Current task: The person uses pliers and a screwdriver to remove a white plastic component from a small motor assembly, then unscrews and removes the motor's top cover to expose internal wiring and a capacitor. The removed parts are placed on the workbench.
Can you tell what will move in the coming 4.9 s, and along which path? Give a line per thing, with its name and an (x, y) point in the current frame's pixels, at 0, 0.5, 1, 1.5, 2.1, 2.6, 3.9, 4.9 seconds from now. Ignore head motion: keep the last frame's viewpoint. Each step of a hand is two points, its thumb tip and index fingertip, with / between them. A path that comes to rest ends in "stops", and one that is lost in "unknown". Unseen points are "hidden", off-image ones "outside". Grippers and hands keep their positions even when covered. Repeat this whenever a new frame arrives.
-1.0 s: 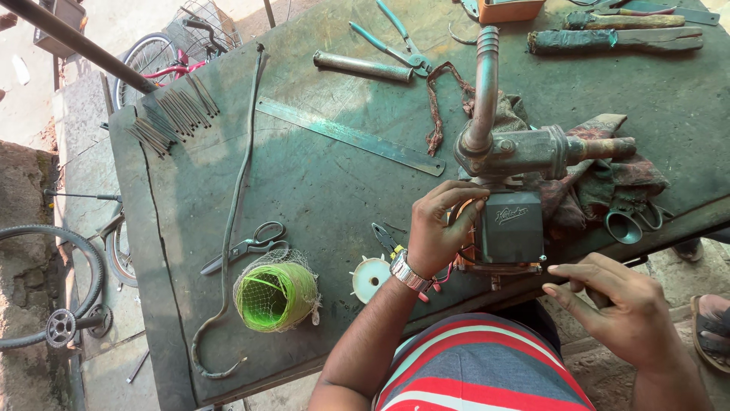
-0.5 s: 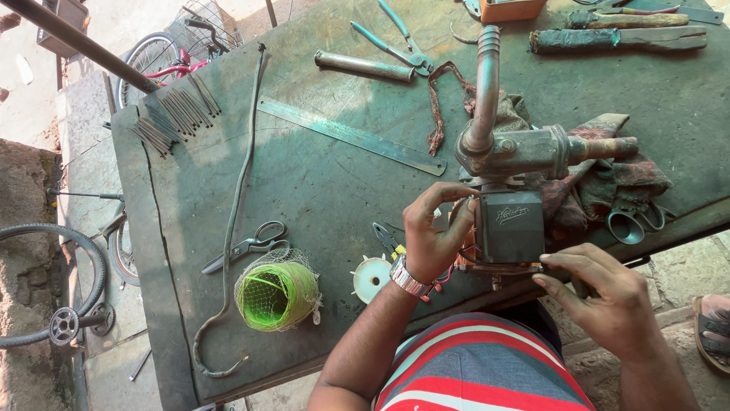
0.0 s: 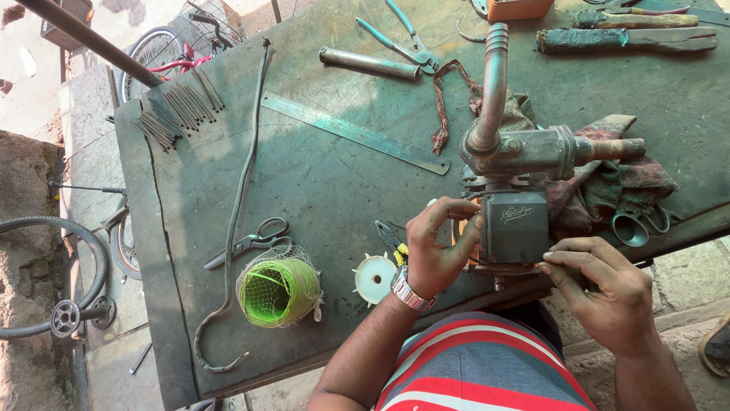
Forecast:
black plastic motor cover: (517, 226) (517, 226) (517, 226) (519, 226) (518, 228) (554, 225) (476, 316) (426, 290)
yellow-handled screwdriver: hidden hidden hidden (568, 251) (569, 240) (605, 247) hidden (623, 287)
small metal screw: (541, 266) (557, 265) (522, 271) hidden hidden (387, 187) stops
small metal screw: (479, 211) (496, 238) (513, 266) hidden hidden (399, 212) stops
left hand: (477, 220)/(473, 208) (499, 244)/(495, 235) (508, 274)/(513, 266) (443, 234)/(442, 226) (393, 212)/(390, 209) (383, 202)/(380, 190) (461, 289)/(491, 284) (437, 330)/(436, 268)
right hand: (545, 269)/(549, 256) (560, 263)/(569, 259) (524, 277)/(535, 270) (525, 284)/(533, 207) (521, 275)/(523, 196) (563, 269)/(574, 194) (486, 299)/(500, 302) (665, 268)/(657, 246)

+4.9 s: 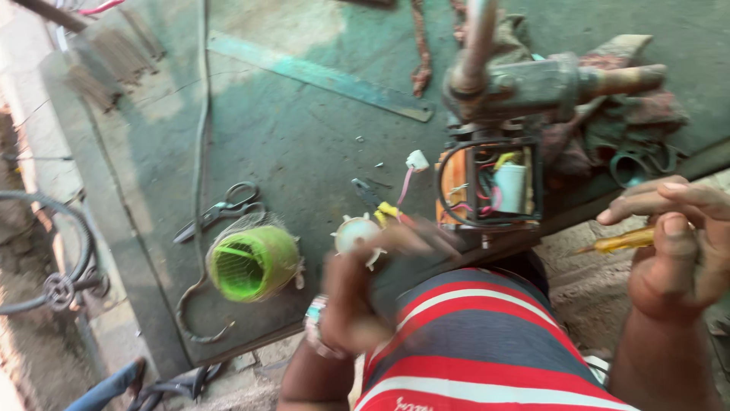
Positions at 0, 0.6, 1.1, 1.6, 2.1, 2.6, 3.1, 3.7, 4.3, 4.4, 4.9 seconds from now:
black plastic motor cover: (401, 274) (344, 192) stops
yellow-handled screwdriver: (622, 241) (619, 253) (550, 242) (552, 268) (547, 284) hidden hidden hidden (617, 269) (618, 267) (606, 208)
left hand: (415, 320)/(414, 242) (336, 170)/(313, 159) (512, 208)/(470, 132) (507, 205)/(470, 138) (505, 204)/(470, 137) (509, 205)/(467, 132) (507, 204)/(456, 132) (506, 201)/(450, 130) (509, 207)/(455, 126) (508, 212)/(458, 128) (508, 214)/(464, 130)
right hand: (671, 220)/(664, 195) (657, 216)/(632, 197) (531, 242)/(525, 180) (521, 266)/(519, 200) (514, 280)/(522, 202) (517, 276)/(523, 195) (509, 255)/(524, 174) (518, 249)/(516, 171) (582, 258)/(566, 231) (587, 249)/(573, 232) (633, 213)/(634, 204)

